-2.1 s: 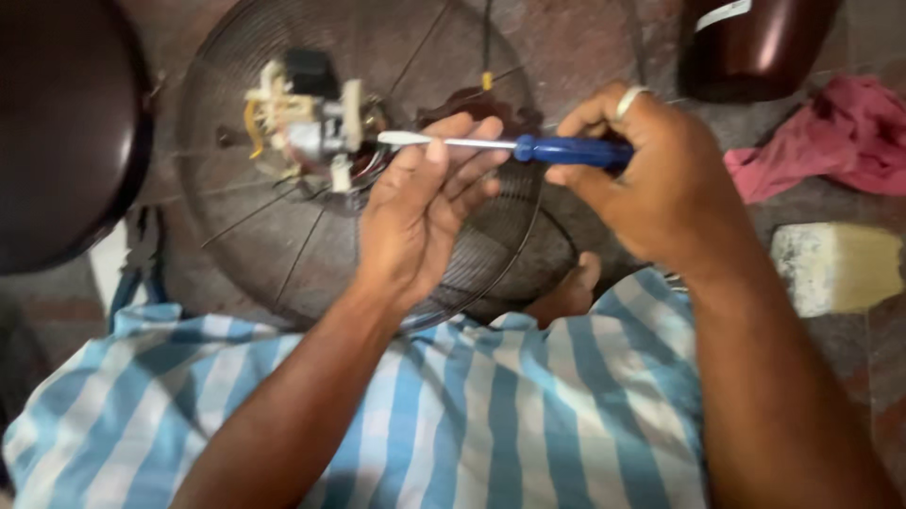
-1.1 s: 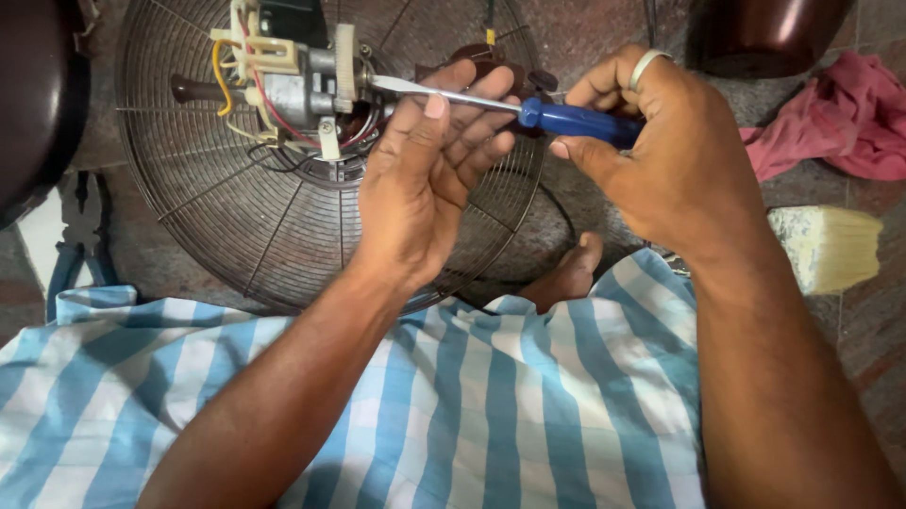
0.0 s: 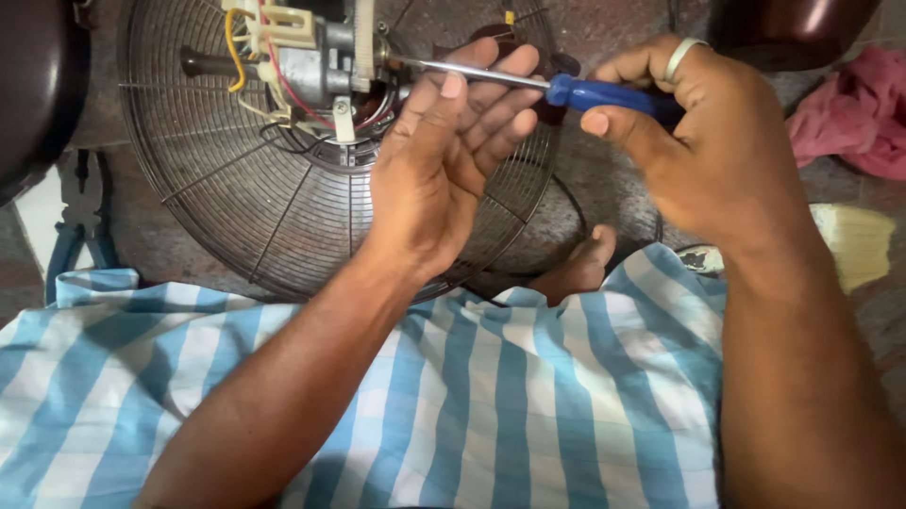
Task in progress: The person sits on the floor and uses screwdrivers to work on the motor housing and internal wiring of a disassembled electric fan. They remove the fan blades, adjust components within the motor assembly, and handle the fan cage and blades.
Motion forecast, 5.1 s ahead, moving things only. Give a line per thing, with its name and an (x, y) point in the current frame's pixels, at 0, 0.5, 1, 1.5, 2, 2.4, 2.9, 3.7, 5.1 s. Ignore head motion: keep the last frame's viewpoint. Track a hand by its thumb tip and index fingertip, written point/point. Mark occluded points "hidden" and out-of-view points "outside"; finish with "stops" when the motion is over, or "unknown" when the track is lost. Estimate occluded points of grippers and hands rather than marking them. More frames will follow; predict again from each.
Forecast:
blue-handled flathead screwdriver: (546, 86) (543, 84) (545, 91) (552, 91) (543, 84) (541, 81) (550, 82) (564, 85) (708, 48)
left hand: (448, 82)/(488, 47) (445, 78)/(489, 37) (447, 78)/(483, 40) (453, 81)/(494, 43) (445, 73)/(487, 50) (447, 73)/(488, 45) (448, 72)/(491, 48) (468, 73)/(507, 44) (541, 191)/(552, 148)
right hand: (583, 120)/(602, 87) (588, 101)/(598, 85) (590, 94)/(607, 74) (611, 79)/(616, 80) (600, 81)/(610, 77) (594, 100)/(629, 65) (610, 92)/(630, 64) (625, 112)/(635, 81) (691, 87)/(695, 79)

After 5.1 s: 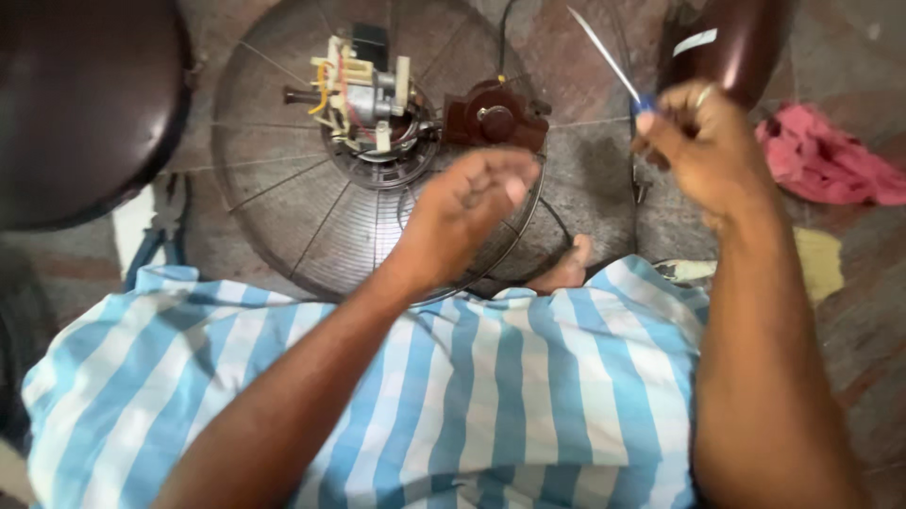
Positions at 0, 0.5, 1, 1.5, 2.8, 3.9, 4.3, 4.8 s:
blue-handled flathead screwdriver: (634, 96) (597, 196) (603, 216) (575, 170) stops
fan motor assembly with wires and gear: (360, 96) (360, 96) (360, 96) (360, 96) (360, 96) (360, 96) (360, 96) (379, 106)
left hand: (515, 189)/(525, 164) (309, 195)/(311, 185) (317, 164)/(306, 132) (345, 164)/(313, 110) (386, 187)/(368, 136) (364, 174)/(334, 113) (366, 177)/(337, 116) (387, 192)/(359, 136)
right hand: (634, 125)/(640, 121) (595, 194)/(609, 209) (596, 216)/(614, 228) (464, 172)/(465, 137) (438, 167)/(431, 118) (449, 149)/(446, 111) (454, 134)/(450, 119) (449, 135)/(439, 82)

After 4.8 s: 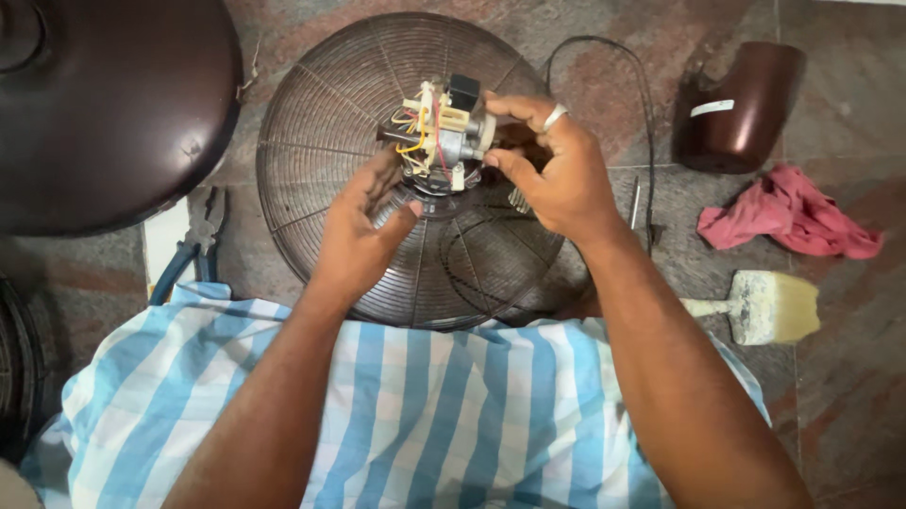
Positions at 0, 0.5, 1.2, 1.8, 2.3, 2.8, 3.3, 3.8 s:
left hand: (419, 207)/(394, 144) (424, 219)/(396, 151) (423, 216)/(393, 148) (417, 211)/(391, 141) (419, 216)/(385, 140) (363, 149)/(354, 120) (378, 120)/(375, 135) (370, 120)/(375, 129)
right hand: (493, 161)/(494, 108) (486, 159)/(488, 106) (486, 154)/(486, 105) (486, 153)/(486, 101) (482, 150)/(486, 101) (494, 146)/(491, 109) (488, 142)/(492, 104) (482, 141)/(488, 103)

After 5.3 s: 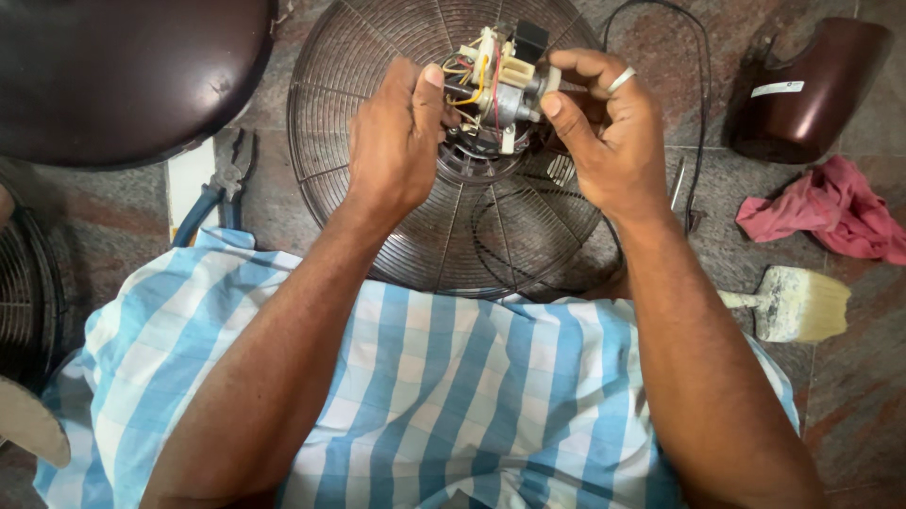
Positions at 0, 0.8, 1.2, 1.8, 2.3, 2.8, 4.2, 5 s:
fan motor assembly with wires and gear: (501, 93) (507, 93) (504, 91) (505, 90) (503, 92) (480, 67) stops
left hand: (434, 67)/(435, 99) (448, 71)/(441, 102) (439, 67)/(439, 99) (437, 67)/(435, 92) (441, 72)/(438, 93) (415, 69)/(404, 84) (434, 133)/(418, 116) (431, 141)/(417, 126)
right hand: (546, 100)/(554, 65) (549, 103)/(560, 67) (551, 100)/(559, 62) (546, 111)/(559, 59) (544, 116)/(557, 61) (616, 117)/(634, 51) (557, 184)/(556, 131) (544, 198)/(547, 145)

